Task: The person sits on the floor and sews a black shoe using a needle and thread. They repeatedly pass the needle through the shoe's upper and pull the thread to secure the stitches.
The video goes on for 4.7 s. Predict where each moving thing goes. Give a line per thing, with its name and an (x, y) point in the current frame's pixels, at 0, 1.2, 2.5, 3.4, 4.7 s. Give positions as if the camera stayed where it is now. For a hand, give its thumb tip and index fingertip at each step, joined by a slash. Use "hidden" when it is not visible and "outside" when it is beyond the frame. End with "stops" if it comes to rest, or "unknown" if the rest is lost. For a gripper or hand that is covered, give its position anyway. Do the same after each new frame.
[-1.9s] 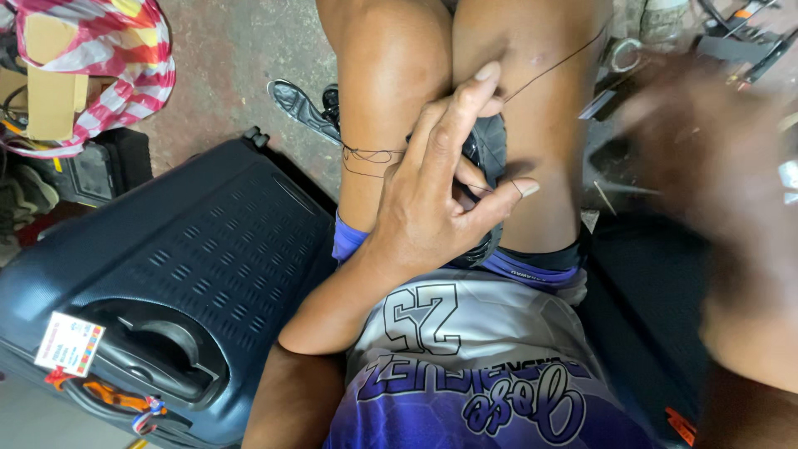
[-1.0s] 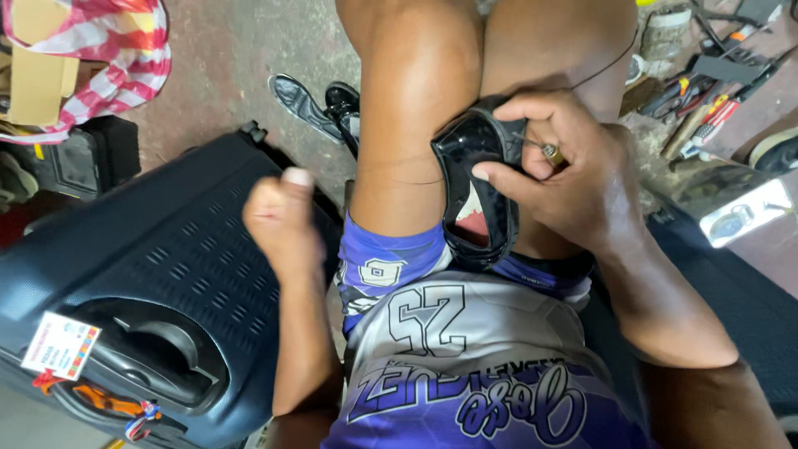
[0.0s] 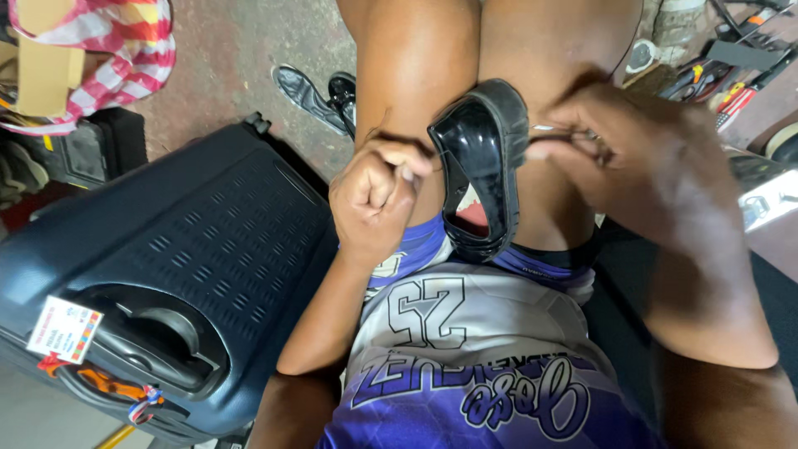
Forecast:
glossy black shoe: (481, 171) (483, 172) (519, 119) (499, 111) (518, 120)
stitching awl with yellow handle: (576, 135) (561, 112) (639, 197) hidden (643, 123)
black thread: (418, 140) (616, 36) (580, 66) (580, 66) (416, 121)
left hand: (412, 167)/(391, 187) (467, 188)/(461, 171) (519, 160)/(518, 141) (506, 148)/(482, 155) (332, 122)/(348, 123)
right hand: (531, 154)/(552, 112) (512, 82)/(520, 116) (603, 162)/(588, 133) (593, 170)/(565, 122) (604, 122)/(604, 112)

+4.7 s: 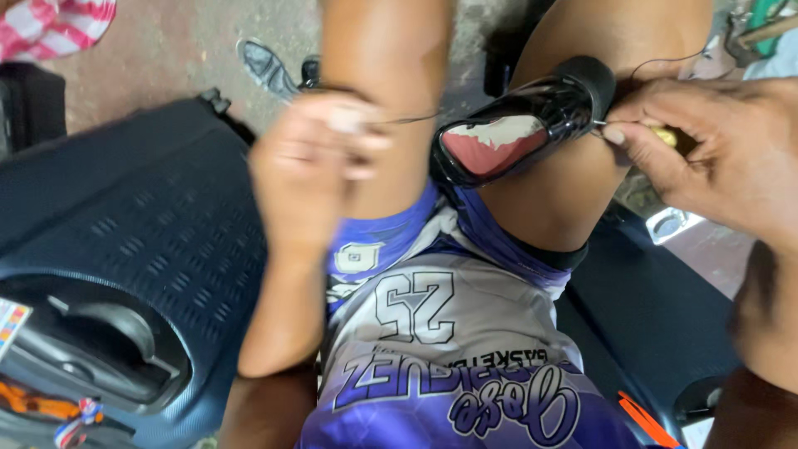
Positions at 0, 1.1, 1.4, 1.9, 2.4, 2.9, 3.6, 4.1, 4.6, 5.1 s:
glossy black shoe: (524, 125) (537, 133) (532, 135) (518, 124) (496, 124) (512, 123) (499, 131) (507, 106) (509, 130) (517, 145)
stitching awl with yellow handle: (651, 133) (656, 153) (657, 150) (579, 133) (564, 140) (583, 133) (663, 125) (637, 172) (533, 154) (539, 203)
black thread: (411, 120) (617, 65) (625, 70) (585, 62) (566, 65) (578, 59) (548, 82) (546, 82) (566, 71) (557, 76)
left hand: (348, 109)/(364, 111) (497, 155)/(504, 138) (446, 190)/(440, 183) (475, 144)/(495, 132) (479, 148)/(486, 155) (489, 145)/(484, 160) (467, 153)/(478, 143) (560, 168)/(566, 146) (479, 144)/(472, 111) (509, 147)/(543, 112)
right hand: (615, 130)/(614, 121) (619, 137)/(624, 134) (618, 136)/(623, 127) (586, 144)/(595, 127) (574, 133)/(590, 117) (596, 139)/(603, 124) (616, 128)/(665, 118) (580, 159)/(626, 154) (523, 172)/(540, 147) (539, 206)/(534, 194)

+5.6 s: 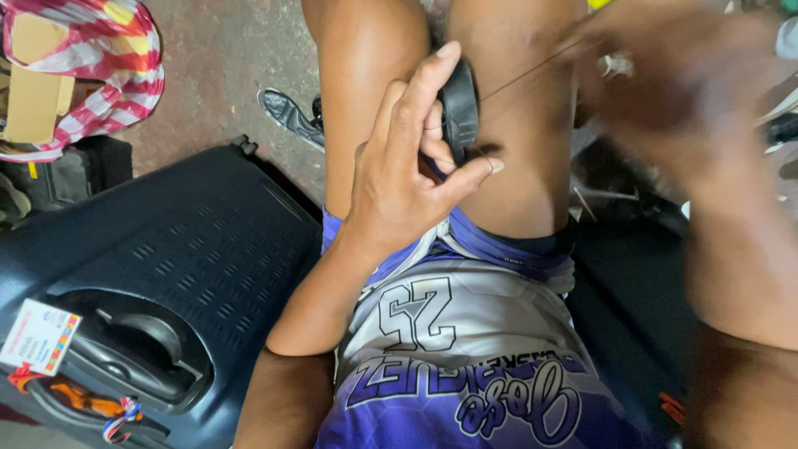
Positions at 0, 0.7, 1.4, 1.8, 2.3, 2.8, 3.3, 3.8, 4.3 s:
glossy black shoe: (456, 115) (456, 120) (533, 124) (554, 122) (541, 132) (544, 123) (499, 113) (492, 110) (513, 103)
stitching awl with yellow handle: (614, 65) (569, 141) (646, 130) (668, 134) (674, 136) (631, 128) (575, 126) (578, 121) (623, 133)
black thread: (530, 72) (536, 83) (510, 121) (551, 122) (407, 78) (512, 75) (629, 71) (647, 65) (670, 67)
left hand: (492, 165)/(444, 53) (392, 139)/(403, 117) (463, 139)/(464, 132) (510, 141)/(509, 128) (319, 65)/(274, 103) (509, 142)/(517, 110) (481, 112)/(473, 119) (466, 114)/(479, 122) (496, 135)/(503, 121)
right hand: (587, 53)/(594, 57) (530, 142)/(529, 85) (553, 142)/(609, 69) (576, 144)/(635, 74) (581, 139)/(636, 74) (549, 137)/(597, 69) (516, 173)/(580, 43) (509, 137)/(558, 54) (571, 133)/(602, 112)

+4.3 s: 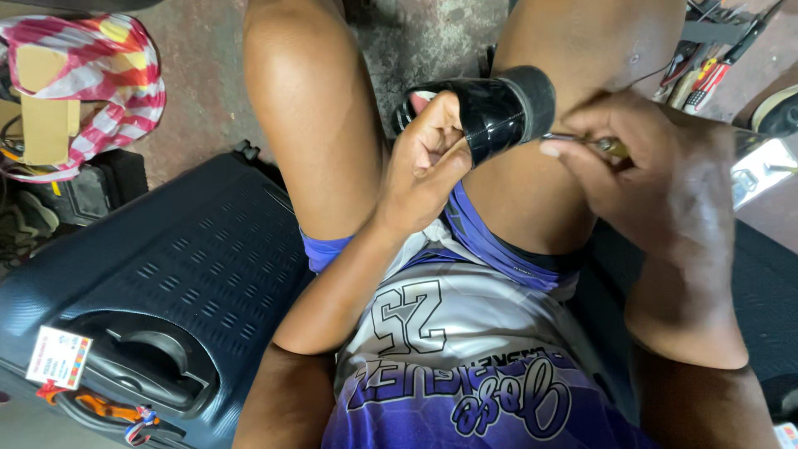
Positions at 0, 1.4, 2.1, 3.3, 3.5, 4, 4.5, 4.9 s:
glossy black shoe: (486, 115) (474, 107) (477, 110) (463, 110) (455, 111) (496, 121) (495, 123) (496, 116)
stitching awl with yellow handle: (601, 145) (621, 117) (510, 135) (538, 135) (560, 138) (650, 141) (658, 135) (657, 129)
black thread: (648, 75) (569, 96) (509, 161) (509, 161) (509, 161) (509, 161) (558, 173) (564, 169)
left hand: (473, 146)/(479, 132) (472, 134)/(489, 114) (476, 134)/(471, 132) (460, 137)/(464, 134) (429, 135)/(429, 134) (417, 150)/(422, 129) (464, 147)/(468, 130) (482, 128)/(476, 102)
right hand: (548, 145)/(578, 124) (574, 118)/(573, 115) (546, 158)/(522, 126) (518, 137)/(518, 123) (527, 134)/(528, 120) (605, 134)/(605, 128) (614, 128)/(611, 127) (605, 122)/(608, 125)

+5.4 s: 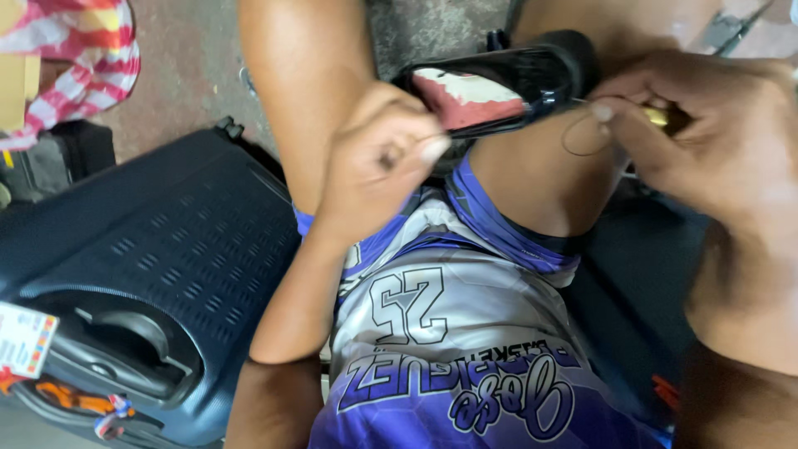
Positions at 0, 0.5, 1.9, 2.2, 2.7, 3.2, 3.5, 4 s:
glossy black shoe: (496, 90) (486, 85) (483, 85) (470, 82) (441, 66) (447, 75) (451, 74) (444, 85)
stitching awl with yellow handle: (648, 115) (543, 107) (549, 100) (650, 99) (585, 137) (486, 132) (527, 131) (603, 130)
black thread: (569, 142) (539, 139) (528, 133) (527, 122) (501, 122) (572, 46) (516, 124) (509, 120)
left hand: (439, 142)/(435, 136) (465, 100)/(459, 125) (469, 108)/(474, 114) (440, 103)/(460, 88) (479, 137)/(464, 99) (415, 106)/(406, 68) (410, 123)/(429, 43) (411, 116)/(421, 41)
right hand: (608, 98)/(611, 90) (558, 111)/(570, 109) (515, 110)/(583, 91) (573, 114)/(647, 95) (530, 133)/(586, 120) (478, 139)/(490, 122) (531, 180)/(541, 154) (551, 129)/(573, 123)

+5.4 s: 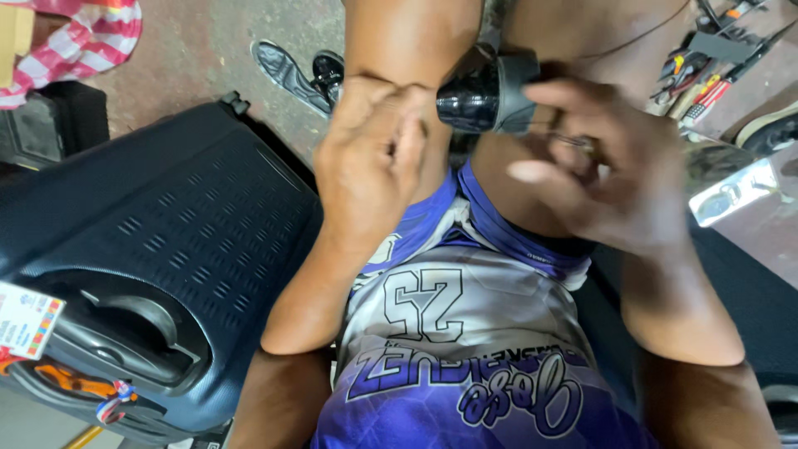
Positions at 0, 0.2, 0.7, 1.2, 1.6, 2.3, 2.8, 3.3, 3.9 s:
glossy black shoe: (486, 92) (524, 97) (566, 110) (563, 110) (569, 107) (542, 106) (530, 96) (544, 95) (541, 98)
stitching awl with yellow handle: (580, 145) (593, 131) (692, 162) (707, 153) (697, 148) (653, 152) (646, 188) (648, 154) (671, 184)
black thread: (617, 47) (646, 51) (601, 127) (401, 66) (758, 65) (698, 70) (665, 69) stops
left hand: (429, 115)/(430, 90) (492, 126)/(493, 105) (544, 133)/(530, 133) (294, 44)/(245, 74) (550, 141)/(570, 106) (519, 135)/(507, 143) (514, 116)/(495, 138) (511, 140)/(544, 100) (520, 135)/(532, 103)
right hand: (529, 154)/(551, 89) (515, 148)/(567, 73) (602, 148)/(669, 90) (611, 151)/(680, 90) (600, 144)/(667, 79) (568, 144)/(620, 82) (575, 189)/(654, 99) (591, 146)/(637, 123) (709, 153)/(691, 142)

